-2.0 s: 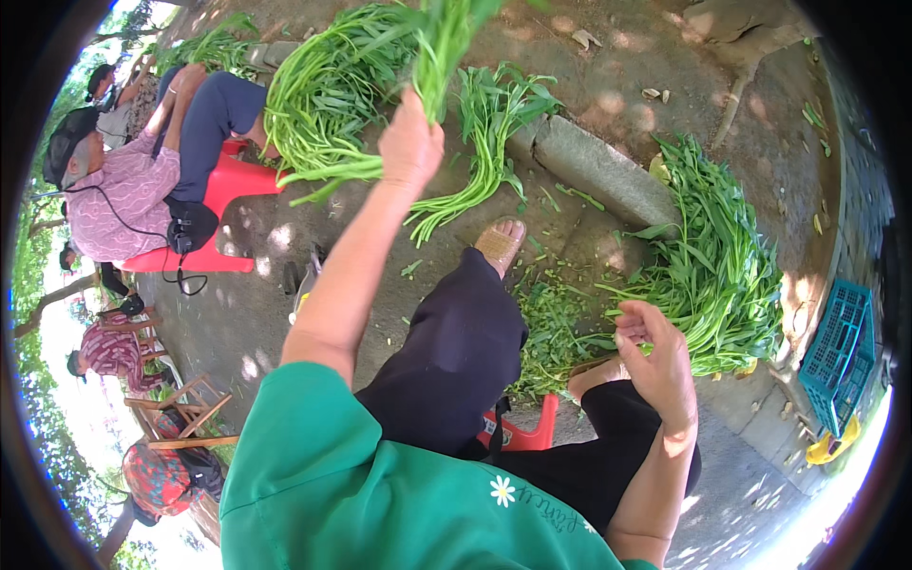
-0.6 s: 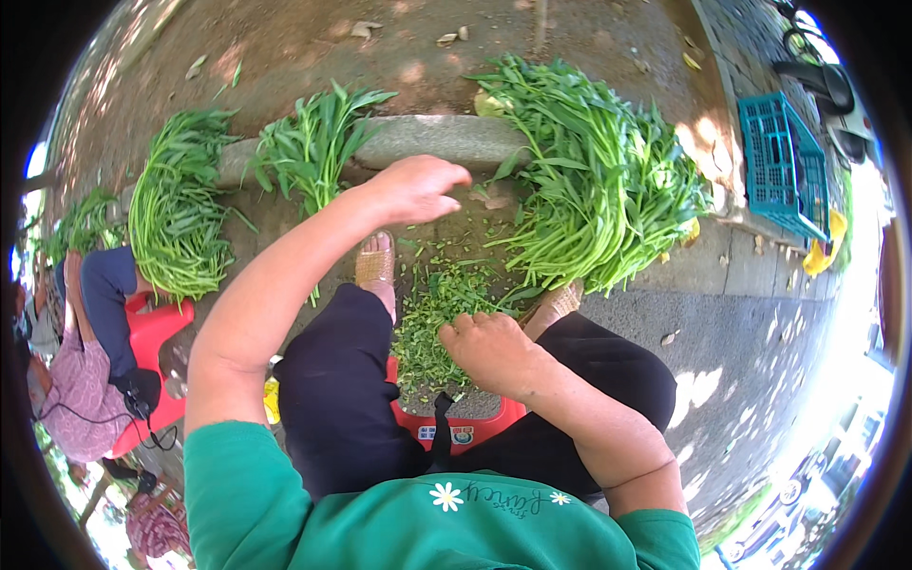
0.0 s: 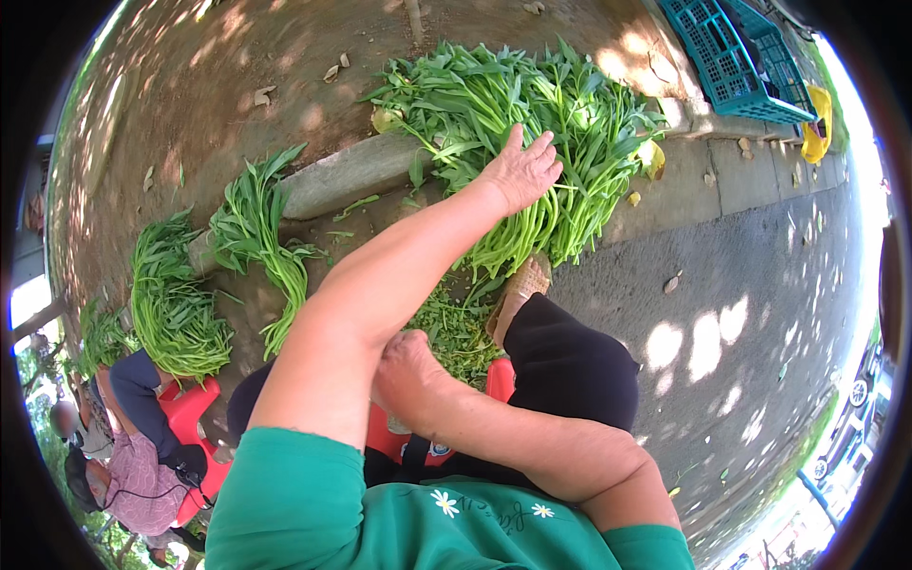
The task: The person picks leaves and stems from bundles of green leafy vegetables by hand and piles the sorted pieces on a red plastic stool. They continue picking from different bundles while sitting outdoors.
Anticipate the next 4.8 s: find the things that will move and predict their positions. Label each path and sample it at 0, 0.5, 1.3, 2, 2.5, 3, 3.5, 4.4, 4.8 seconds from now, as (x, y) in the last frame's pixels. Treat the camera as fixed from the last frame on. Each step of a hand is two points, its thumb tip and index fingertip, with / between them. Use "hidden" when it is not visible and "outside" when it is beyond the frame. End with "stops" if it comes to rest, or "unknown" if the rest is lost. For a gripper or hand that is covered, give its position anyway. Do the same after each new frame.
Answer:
bunch of long-stemmed water spinach: (477, 135) (488, 141) (474, 135) (480, 141) (522, 152) (493, 152) (445, 158) (505, 140) (529, 89)
left hand: (534, 177)/(554, 162) (518, 190)/(529, 181) (492, 178)/(500, 180) (480, 185)/(511, 183) (501, 144)/(531, 132) (483, 166)/(500, 166) (445, 194)/(469, 191) (471, 136)/(497, 130) (505, 98)/(542, 92)
right hand: (396, 381)/(387, 364) (392, 397)/(378, 377) (397, 373)/(389, 340) (390, 364)/(389, 340) (393, 358)/(392, 332) (392, 357)/(392, 332) (392, 360)/(391, 333) (409, 362)/(399, 318) (402, 328)/(383, 285)

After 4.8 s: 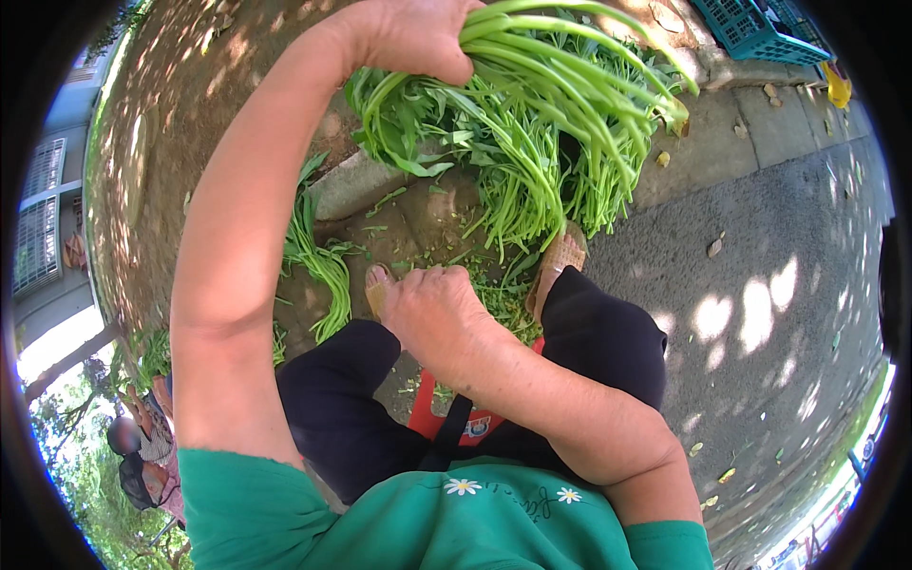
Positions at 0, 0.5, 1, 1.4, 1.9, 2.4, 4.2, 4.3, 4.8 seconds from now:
bunch of long-stemmed water spinach: (499, 60) (416, 13) (319, 21) (324, 86) (269, 94) hidden (258, 238) (303, 242) (257, 235)
left hand: (468, 74)/(510, 60) (380, 30)/(432, 0) (293, 72)/(336, 19) (300, 124)/(351, 79) (252, 36)/(284, 28) unknown
right hand: (420, 311)/(399, 272) (434, 297)/(426, 277) (468, 182)/(477, 132) (490, 173)/(487, 124) (479, 152)/(484, 141) (520, 119)/(530, 116) (330, 314)/(320, 272) (326, 310)/(318, 267) (316, 307)/(308, 260)

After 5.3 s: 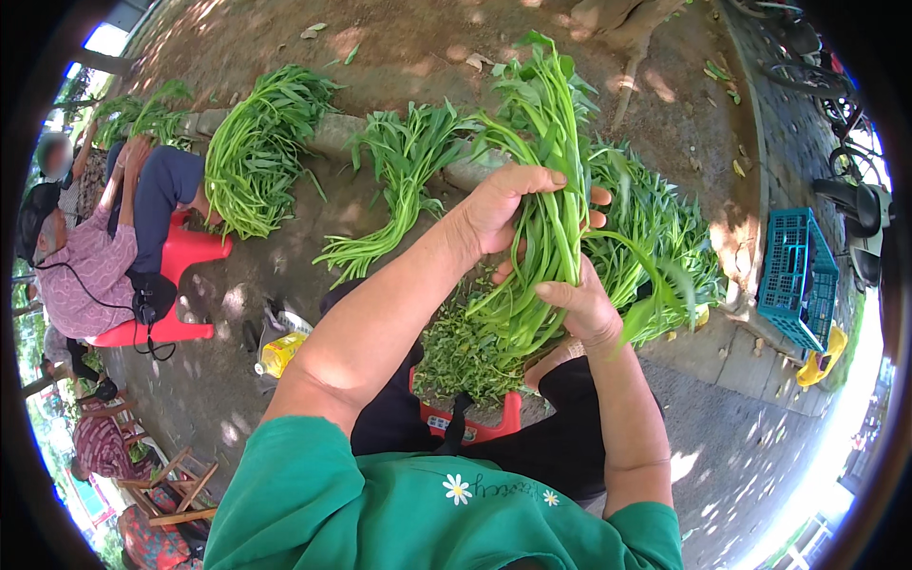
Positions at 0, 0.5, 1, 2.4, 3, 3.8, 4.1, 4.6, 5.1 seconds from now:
bunch of long-stemmed water spinach: (547, 199) (539, 185) (535, 167) (542, 173) (555, 215) (554, 226) (546, 189) (553, 208) (550, 229)
left hand: (559, 175)/(595, 179) (554, 180)/(583, 162) (562, 207)/(577, 168) (577, 226)/(579, 208) (591, 218)/(593, 219) (580, 232)/(586, 227) (575, 230)/(579, 207) (577, 243)/(583, 227) (555, 205)/(569, 210)
right hand: (543, 290)/(517, 247) (581, 243)/(537, 222) (595, 235)/(568, 202) (573, 244)/(575, 230) (607, 224)/(600, 220) (617, 230)/(614, 219) (603, 230)/(595, 221) (617, 234)/(609, 219) (641, 222)/(643, 203)

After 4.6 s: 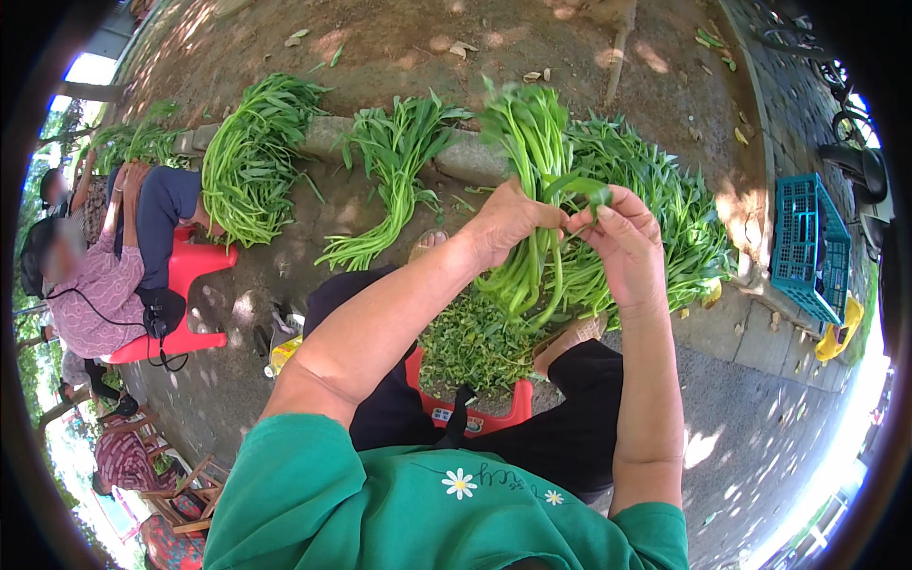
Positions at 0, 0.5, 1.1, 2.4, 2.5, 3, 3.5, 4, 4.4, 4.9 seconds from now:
bunch of long-stemmed water spinach: (534, 185) (536, 208) (499, 170) (536, 251) (530, 263) (534, 272) (531, 258) (544, 233) (552, 207) (589, 166)
left hand: (565, 220)/(570, 202) (538, 182)/(555, 186) (525, 162)/(527, 167) (546, 189)/(530, 188) (554, 212)/(532, 208) (549, 204)/(563, 185) (528, 156)/(541, 156) (505, 132)/(515, 130) (501, 133)/(506, 127) (524, 193)/(526, 188)
right hand: (604, 206)/(595, 191) (630, 192)/(634, 173) (524, 248)/(560, 184) (569, 264)/(567, 240) (569, 269)/(565, 247) (569, 273)/(572, 268) (580, 265)/(572, 249) (603, 256)/(600, 232) (609, 251)/(621, 218) (625, 227)/(648, 201)

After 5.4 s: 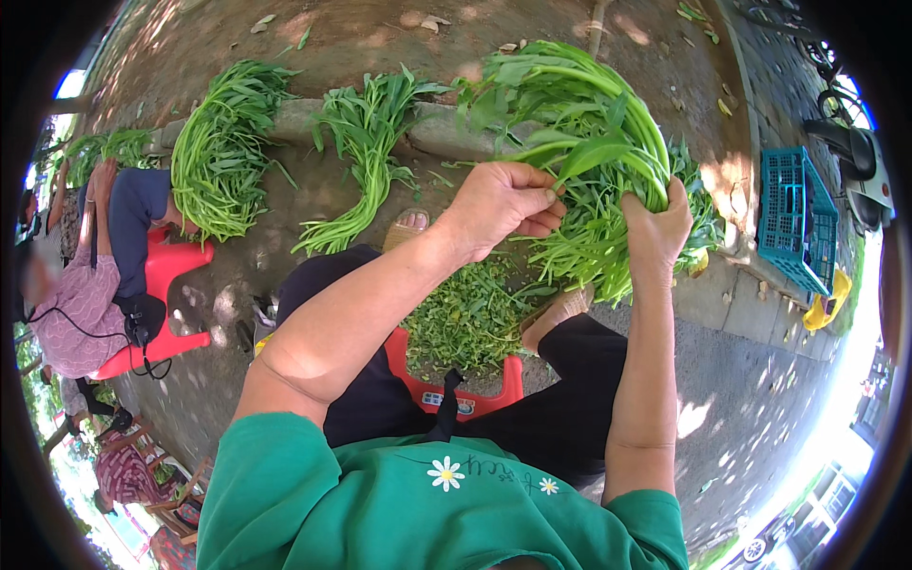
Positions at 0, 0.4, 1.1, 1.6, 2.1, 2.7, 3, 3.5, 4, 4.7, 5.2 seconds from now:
bunch of long-stemmed water spinach: (598, 121) (619, 116) (596, 100) (593, 89) (575, 96) (577, 101) (582, 100) (588, 104) (589, 101) (583, 106) (583, 108)
left hand: (555, 191)/(562, 191) (564, 173)/(573, 178) (543, 160)/(546, 165) (536, 268)/(539, 254) (544, 175)/(546, 145) (545, 161)/(553, 152) (532, 147)/(541, 139) (520, 163)/(537, 167) (546, 215)/(557, 199) (560, 146)/(564, 134) (532, 147)/(542, 145)

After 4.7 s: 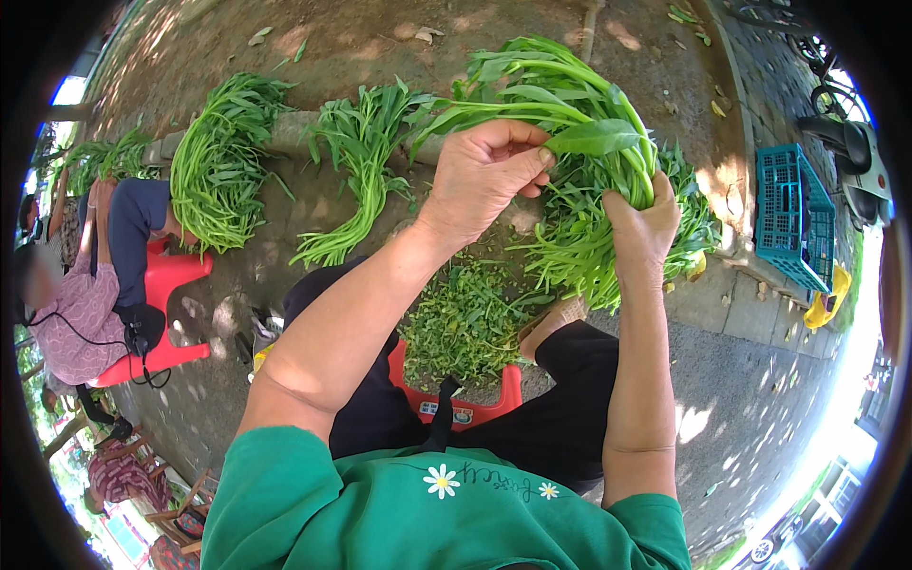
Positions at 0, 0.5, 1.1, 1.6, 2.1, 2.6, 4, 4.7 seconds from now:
left hand: (547, 151)/(551, 139) (520, 153)/(530, 151) (543, 247)/(546, 232) (558, 171)/(570, 167) (533, 161)/(549, 164) (505, 160)/(519, 156) (568, 193)/(570, 171) (564, 226)/(563, 211)
right hand: (614, 190)/(625, 173) (614, 190)/(625, 175) (619, 190)/(631, 174) (607, 191)/(622, 173) (605, 192)/(619, 176) (608, 189)/(623, 172) (598, 195)/(614, 175) (592, 190)/(611, 170)

